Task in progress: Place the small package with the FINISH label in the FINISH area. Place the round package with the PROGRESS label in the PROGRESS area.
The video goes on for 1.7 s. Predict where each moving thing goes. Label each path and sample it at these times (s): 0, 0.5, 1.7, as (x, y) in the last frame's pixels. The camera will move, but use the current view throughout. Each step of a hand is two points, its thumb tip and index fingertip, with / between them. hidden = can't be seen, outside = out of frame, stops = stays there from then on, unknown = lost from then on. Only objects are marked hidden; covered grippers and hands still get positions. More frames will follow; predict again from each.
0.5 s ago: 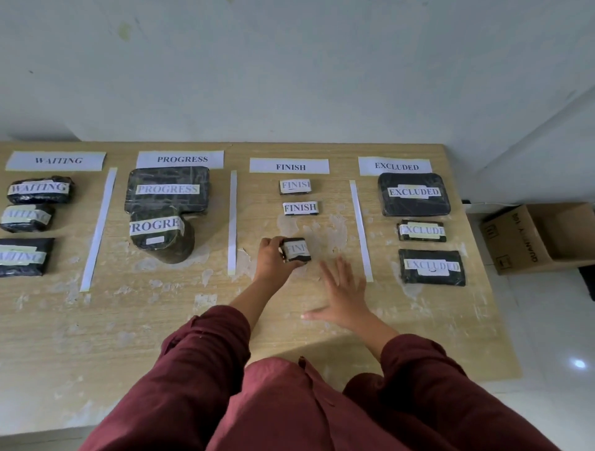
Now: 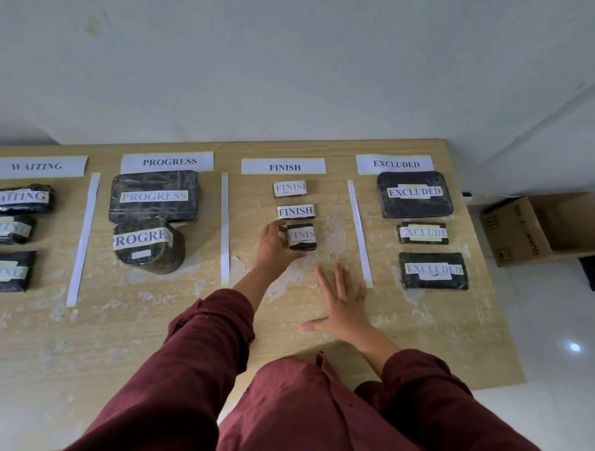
short round package with PROGRESS label: hidden (203, 362) (143, 305)
left hand: (305, 255)/(286, 225) (184, 302)/(185, 299) (162, 331)/(128, 293)
right hand: (299, 328)/(321, 265) (241, 350)/(236, 306) (186, 325)/(187, 286)

